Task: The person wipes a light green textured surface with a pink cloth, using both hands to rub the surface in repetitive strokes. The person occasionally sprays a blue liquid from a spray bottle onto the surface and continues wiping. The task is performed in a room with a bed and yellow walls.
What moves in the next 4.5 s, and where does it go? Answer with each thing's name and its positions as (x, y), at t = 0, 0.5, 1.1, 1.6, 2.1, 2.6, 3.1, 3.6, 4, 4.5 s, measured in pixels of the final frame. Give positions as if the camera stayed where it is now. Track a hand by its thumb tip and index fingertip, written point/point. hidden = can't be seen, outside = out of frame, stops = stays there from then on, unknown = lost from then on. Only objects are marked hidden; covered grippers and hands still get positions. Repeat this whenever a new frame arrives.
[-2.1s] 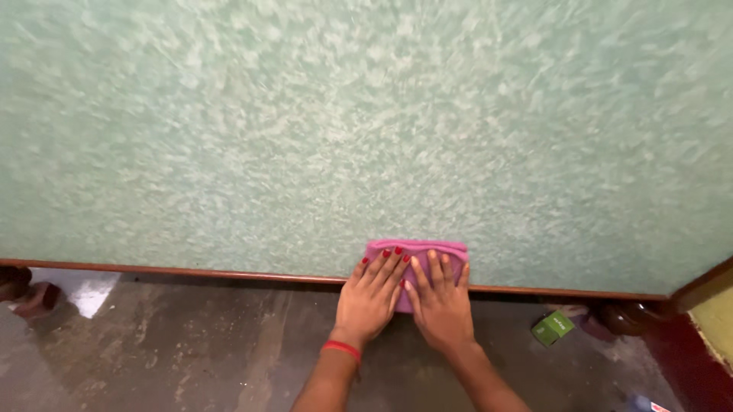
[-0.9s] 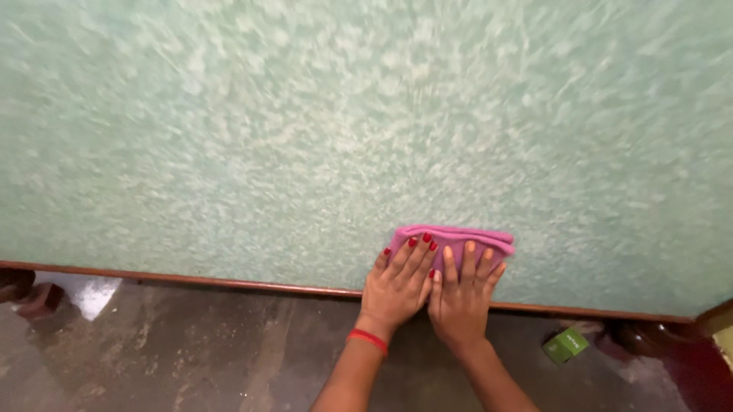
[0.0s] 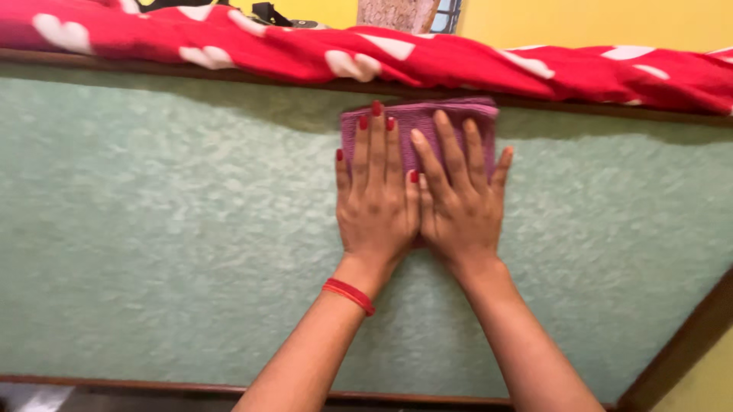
folded pink cloth: (418, 162) (514, 207) (294, 147) (256, 179) (396, 251) (367, 279) (227, 362) (325, 335) (379, 333) (196, 403)
left hand: (413, 177)/(388, 122) (491, 221)/(503, 172) (282, 163)/(262, 105) (260, 194)/(226, 146) (388, 267)/(380, 229) (352, 298)/(343, 263) (228, 379)/(203, 345) (325, 350)/(312, 314) (368, 354)/(367, 322) outside/(181, 393)
right hand: (418, 179)/(418, 134) (495, 228)/(519, 189) (289, 169)/(284, 110) (269, 201)/(253, 152) (397, 273)/(402, 238) (361, 302)/(368, 270) (234, 385)/(226, 344) (334, 356)/(333, 314) (374, 366)/(388, 330) outside/(199, 392)

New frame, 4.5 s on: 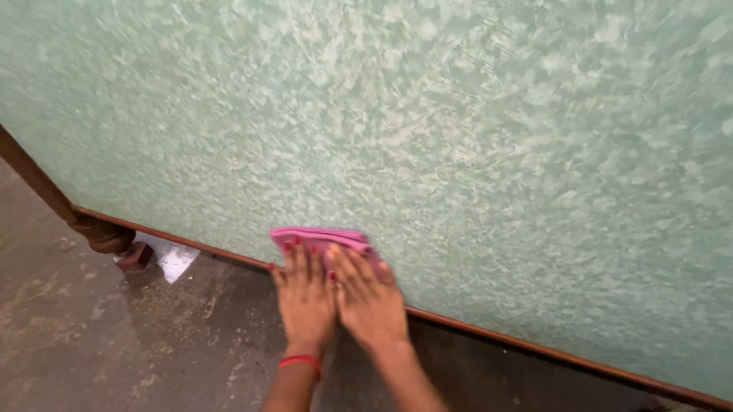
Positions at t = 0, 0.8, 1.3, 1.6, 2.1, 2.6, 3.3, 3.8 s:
folded pink cloth: (329, 259) (497, 275) (568, 253) (510, 302) (508, 305) (620, 215) (560, 320) (582, 260)
left hand: (333, 276)/(315, 246) (492, 289)/(484, 253) (540, 275)/(547, 236) (491, 320)/(495, 293) (492, 324)/(495, 289) (599, 240)/(607, 192) (539, 338)/(550, 310) (561, 273)/(573, 233)
right hand: (340, 285)/(333, 251) (501, 298)/(514, 258) (562, 279)/(589, 241) (505, 320)/(525, 294) (507, 321)/(526, 292) (622, 235)/(650, 194) (550, 338)/(577, 318) (573, 277)/(609, 243)

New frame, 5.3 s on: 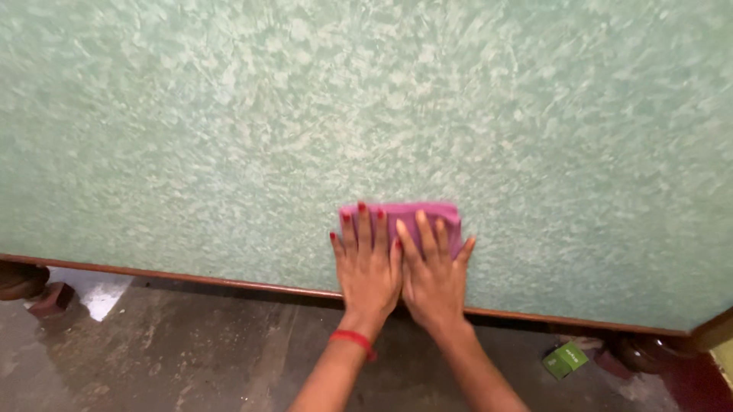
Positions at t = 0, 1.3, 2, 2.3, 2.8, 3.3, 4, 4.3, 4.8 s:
folded pink cloth: (400, 240) (393, 280) (458, 98) (429, 6) outside outside (389, 20) (343, 70) (522, 89)
left hand: (399, 244)/(380, 209) (387, 285)/(378, 254) (447, 99)/(439, 19) (417, 24)/outside outside (688, 56)/outside (371, 39)/outside (340, 92)/(305, 24) (522, 107)/(505, 29)
right hand: (405, 257)/(403, 225) (391, 298)/(397, 269) (454, 123)/(473, 60) (431, 32)/outside outside (691, 68)/outside (385, 59)/outside (354, 93)/(354, 29) (540, 111)/(570, 46)

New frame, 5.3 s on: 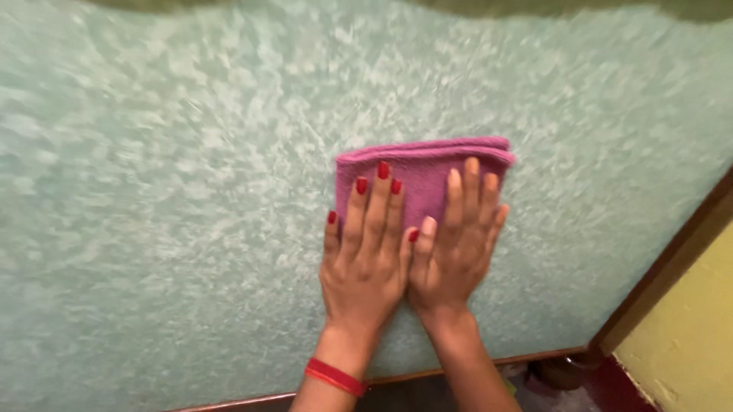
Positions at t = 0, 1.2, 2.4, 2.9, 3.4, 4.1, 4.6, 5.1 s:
folded pink cloth: (420, 204) (414, 232) (379, 251) (351, 305) (341, 355) (318, 255) (325, 320) (337, 239)
left hand: (410, 229)/(394, 182) (404, 251)/(388, 208) (361, 261)/(346, 218) (332, 322)/(318, 288) (329, 372)/(314, 336) (308, 267)/(279, 231) (312, 335)/(293, 302) (328, 241)/(305, 196)
right hand: (428, 220)/(455, 175) (410, 247)/(425, 209) (372, 269)/(382, 230) (341, 324)/(346, 297) (340, 381)/(338, 343) (321, 281)/(310, 246) (319, 350)/(316, 318) (334, 267)/(332, 219)

